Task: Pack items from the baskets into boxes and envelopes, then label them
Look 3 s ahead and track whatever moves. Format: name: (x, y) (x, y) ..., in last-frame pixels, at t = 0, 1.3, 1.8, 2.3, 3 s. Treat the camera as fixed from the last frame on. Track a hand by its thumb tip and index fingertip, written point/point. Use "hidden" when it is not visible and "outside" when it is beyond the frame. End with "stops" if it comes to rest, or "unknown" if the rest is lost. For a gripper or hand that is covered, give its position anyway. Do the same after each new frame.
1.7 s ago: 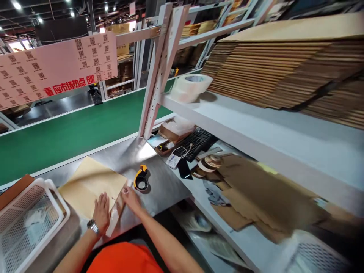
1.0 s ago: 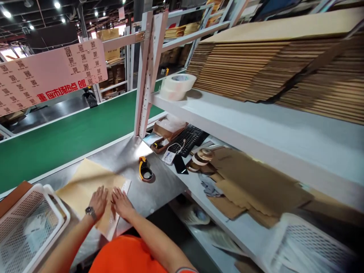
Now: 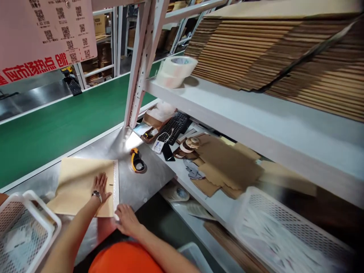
tan padded envelope: (85, 187) (83, 187) (92, 188) (101, 190) (87, 187)
white adhesive backing strip: (117, 191) hidden outside (297, 254) hidden
left hand: (110, 192)/(107, 176) (108, 212)/(107, 179) unknown

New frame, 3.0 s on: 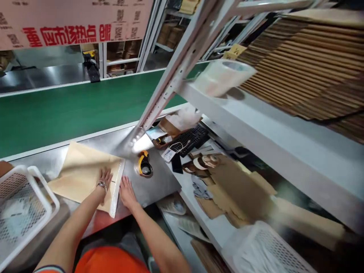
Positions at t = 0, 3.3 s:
tan padded envelope: (88, 176) (118, 193)
white shipping label: (16, 207) (168, 234)
right hand: (121, 188)/(118, 177) (178, 243)/(162, 237)

